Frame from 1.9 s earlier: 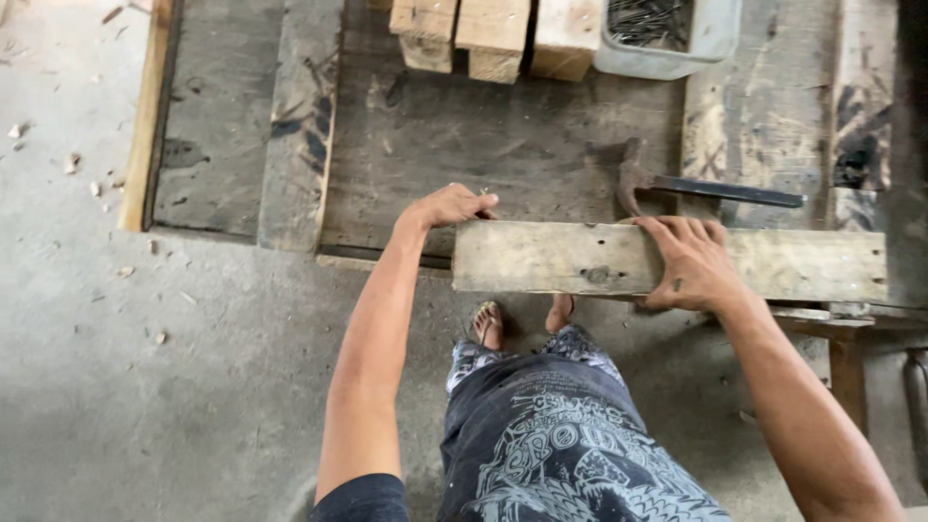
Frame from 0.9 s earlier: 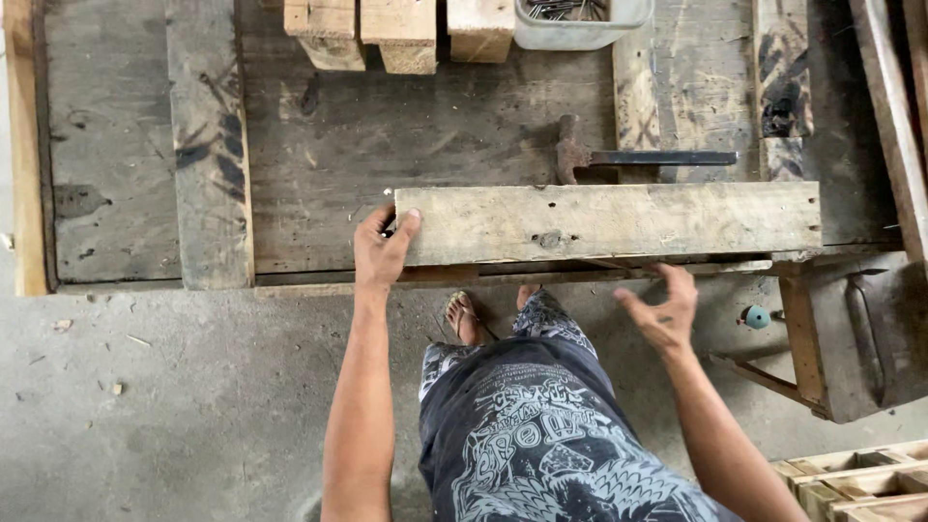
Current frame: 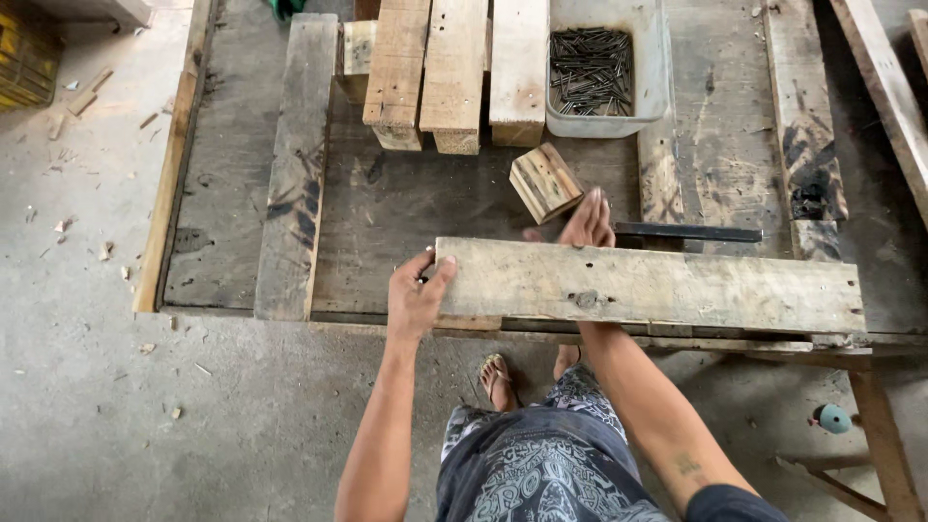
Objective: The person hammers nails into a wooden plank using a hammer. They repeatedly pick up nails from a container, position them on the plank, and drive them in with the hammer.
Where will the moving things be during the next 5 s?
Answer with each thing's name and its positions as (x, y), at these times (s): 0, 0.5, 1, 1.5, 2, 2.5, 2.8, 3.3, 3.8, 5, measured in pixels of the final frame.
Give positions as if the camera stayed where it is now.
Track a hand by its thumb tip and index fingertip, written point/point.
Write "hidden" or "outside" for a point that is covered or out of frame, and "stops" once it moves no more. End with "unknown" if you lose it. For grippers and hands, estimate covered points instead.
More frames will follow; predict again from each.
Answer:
long pale wooden plank: (647, 287) (647, 284) (638, 299) (638, 286) (650, 298) (617, 305) (608, 311) (639, 306) (644, 290) (624, 291)
claw hammer with black handle: (652, 231) (665, 301) (679, 377) (674, 293) (681, 306) (674, 318) (672, 317) (681, 319) (686, 303) (733, 285)
left hand: (450, 263)/(448, 257) (455, 254)/(450, 245) (445, 283)/(422, 263) (445, 266)/(442, 252) (447, 269)/(454, 262) (430, 275)/(438, 269) (426, 276)/(434, 266) (443, 279)/(440, 255) (432, 320)/(420, 264) (467, 333)/(445, 270)
right hand: (539, 223)/(596, 185) (606, 263)/(611, 246) (675, 369)/(682, 359) (657, 335)/(654, 236) (671, 338)/(659, 250) (658, 351)/(652, 258) (657, 342)/(650, 263) (668, 342)/(655, 259) (678, 341)/(667, 252) (713, 329)/(709, 253)

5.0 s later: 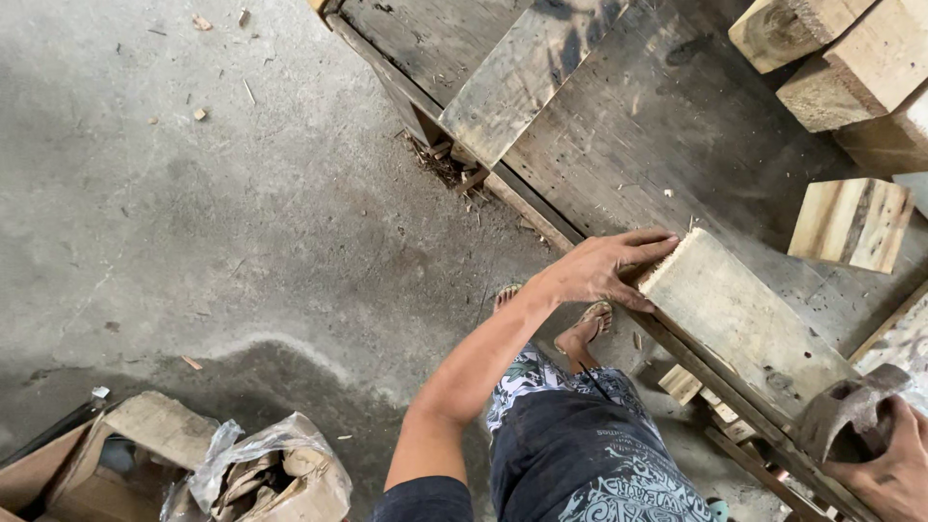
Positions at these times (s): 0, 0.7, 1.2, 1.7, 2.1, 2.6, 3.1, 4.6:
long pale wooden plank: (819, 391) (817, 402) (802, 399) (813, 397) (811, 402) (799, 399) (774, 397) (769, 388)
claw hammer with black handle: (877, 442) (870, 446) (860, 438) (867, 436) (866, 440) (845, 443) (827, 441) (817, 435)
small bunch of nails: hidden hidden hidden (604, 305) (608, 314) (615, 248) (629, 249) (604, 235)
left hand: (649, 314)/(680, 239) (644, 317)/(674, 240) (660, 313)/(643, 252) (654, 307)/(625, 270) (654, 303)/(638, 279) (647, 273)/(659, 218) (655, 256)/(661, 241) (635, 254)/(638, 222)
right hand: (820, 459)/(889, 405) (815, 465)/(894, 399) (820, 455)/(885, 403) (811, 455)/(894, 396) (820, 459)/(891, 396) (802, 462)/(876, 398) (786, 454)/(866, 390) (802, 450)/(850, 438)

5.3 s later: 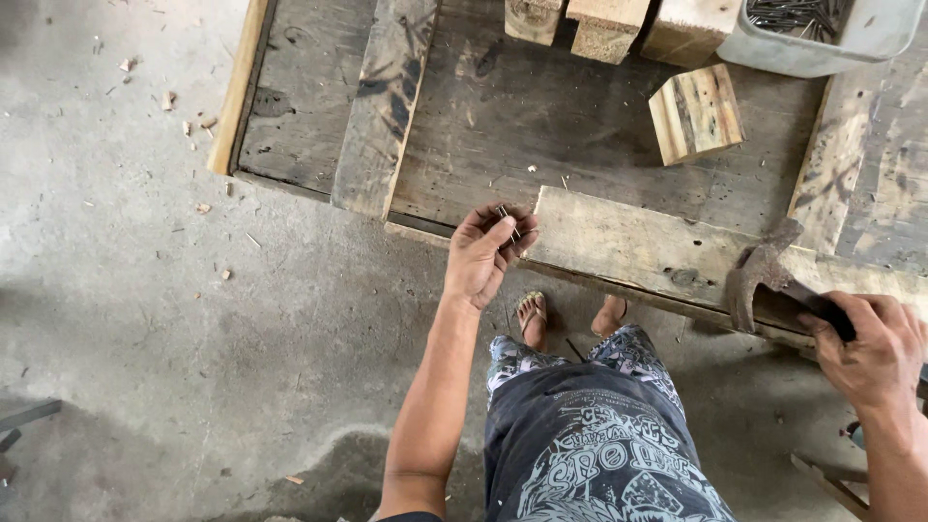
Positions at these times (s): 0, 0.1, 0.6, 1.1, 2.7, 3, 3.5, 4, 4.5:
claw hammer with black handle: (805, 297) (803, 295) (800, 296) (738, 307) (679, 243) (692, 276) (709, 288) (748, 215) (744, 227)
small bunch of nails: (509, 225) (512, 226) (537, 242) (544, 245) hidden (538, 196) (540, 202) stops
left hand: (508, 219)/(508, 206) (511, 222)/(511, 212) (564, 237)/(561, 226) (557, 239)/(560, 233) (547, 206)/(535, 168) (569, 201)/(564, 193) stops
right hand: (816, 319)/(836, 308) (813, 319)/(835, 305) (798, 313)/(824, 306) (726, 339)/(722, 338) (663, 266)/(684, 250) (683, 305)/(711, 297) (694, 314)/(708, 320) (734, 228)/(740, 241) (731, 256)/(730, 257)

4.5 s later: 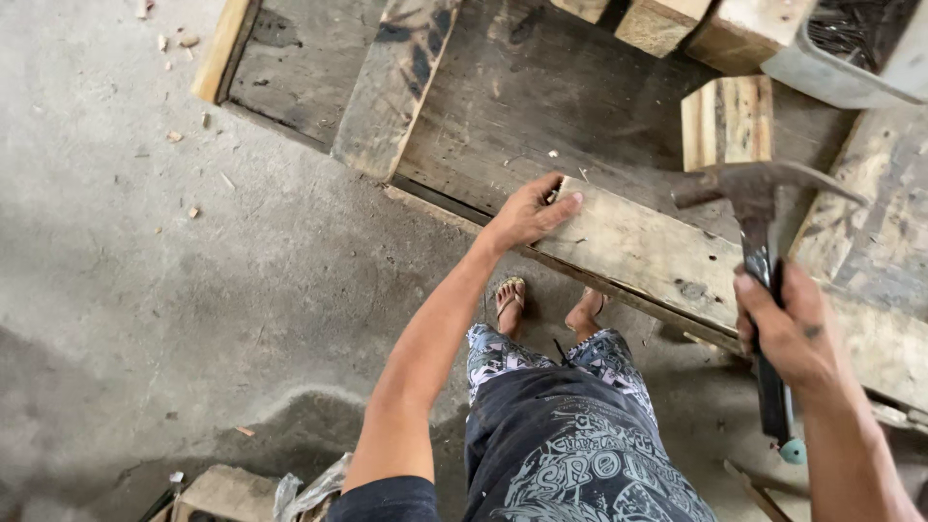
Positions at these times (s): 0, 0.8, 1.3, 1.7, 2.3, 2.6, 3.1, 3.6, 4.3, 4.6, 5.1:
long pale wooden plank: (754, 297) (750, 283) (743, 275) (745, 304) (746, 312) (745, 308) (736, 301) (764, 300) (762, 286) stops
claw hammer with black handle: (758, 254) (798, 324) (801, 327) (782, 363) (830, 358) (837, 350) (866, 376) (648, 287) (732, 270) (799, 374) (732, 315)
small bunch of nails: (552, 194) hidden hidden hidden hidden (551, 194) (550, 193) (555, 186) (570, 175) (574, 176) (544, 188)
left hand: (577, 202)/(575, 192) (601, 196)/(606, 187) (564, 156)/(591, 168) (594, 212)/(570, 186) (578, 208)/(561, 196) (584, 206)/(572, 194) (584, 206)/(570, 201) (585, 200)/(571, 196) (597, 190)/(584, 172) (599, 189)/(589, 173) (568, 202)/(567, 192)
right hand: (740, 281)/(737, 282) (768, 355)/(770, 365) (774, 354)/(770, 343) (766, 377)/(768, 389) (802, 354)/(862, 360) (807, 364)/(839, 386) (835, 363)/(838, 364) (658, 330)/(668, 312) (710, 317)/(735, 310) (845, 401)/(833, 387) (708, 337)/(740, 340)

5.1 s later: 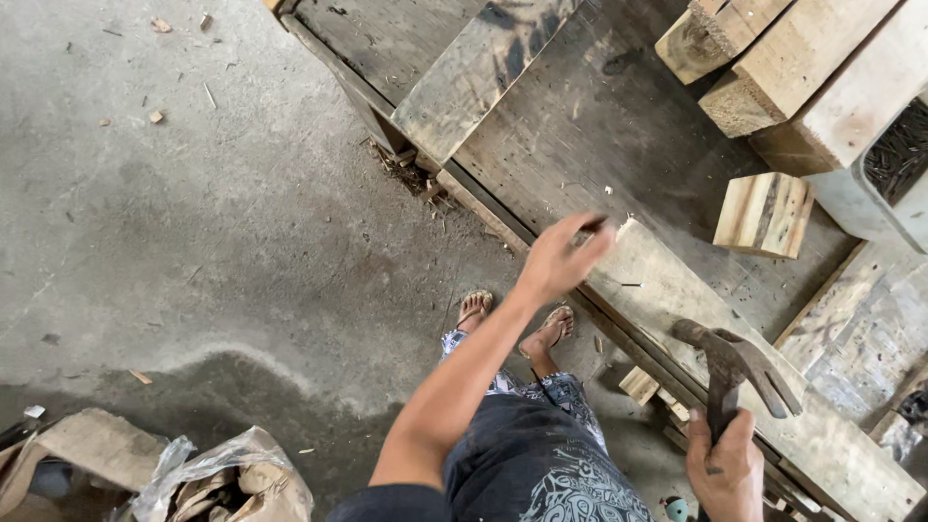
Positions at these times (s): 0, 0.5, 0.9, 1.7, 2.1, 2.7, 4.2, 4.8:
long pale wooden plank: (761, 377) (759, 375) (755, 389) (736, 382) (732, 398) (740, 398) (735, 393) (735, 402)
claw hammer with black handle: (722, 399) (726, 405) (721, 411) (696, 410) (682, 432) (678, 430) (585, 447) (675, 476)
small bunch of nails: (592, 226) (560, 300) (560, 305) hidden hidden hidden hidden (576, 250)
left hand: (617, 249)/(609, 237) (605, 289)/(591, 262) (599, 295)/(586, 266) (570, 307)/(598, 231) (560, 310)/(596, 246) (585, 280)/(603, 241) (617, 268)/(616, 250) (605, 272)/(609, 252)
right hand: (695, 414)/(722, 424) (697, 419)/(723, 433) (692, 424)/(717, 439) (671, 422)/(696, 434) (654, 433)/(671, 455) (648, 423)/(659, 442) (579, 446)/(567, 442) (625, 475)/(637, 474)

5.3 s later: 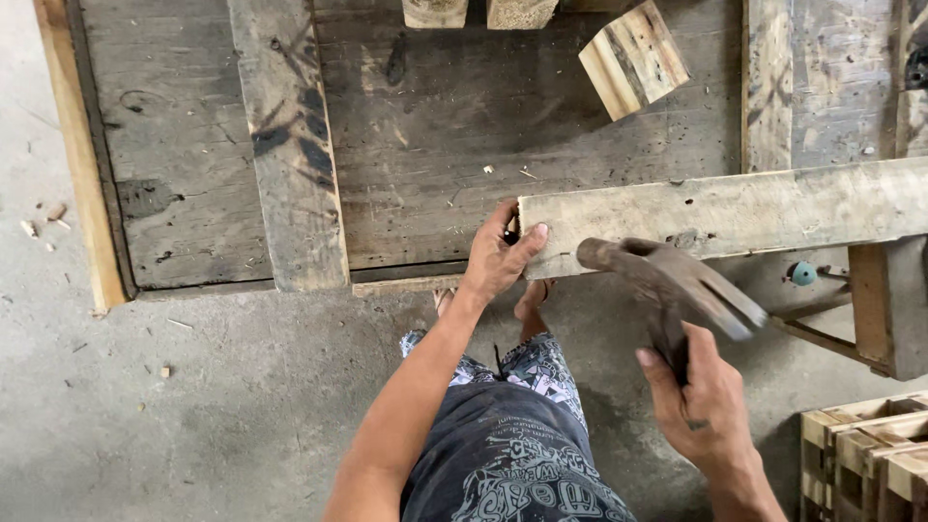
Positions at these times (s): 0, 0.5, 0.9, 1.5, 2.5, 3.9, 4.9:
claw hammer with black handle: (667, 319) (808, 368) (699, 315) (663, 328) (853, 472) (618, 305) (802, 164)
left hand: (544, 230)/(537, 204) (547, 235)/(537, 207) (548, 226)/(537, 197) (542, 208)/(543, 192) (538, 212)/(530, 198) (536, 211)/(529, 187) (504, 226)/(478, 210)
right hand: (644, 350)/(667, 329) (717, 387)/(727, 368) (688, 361)/(705, 347) (643, 350)/(663, 358) (783, 418)/(746, 401) (598, 322)/(630, 309) (800, 217)/(832, 178)

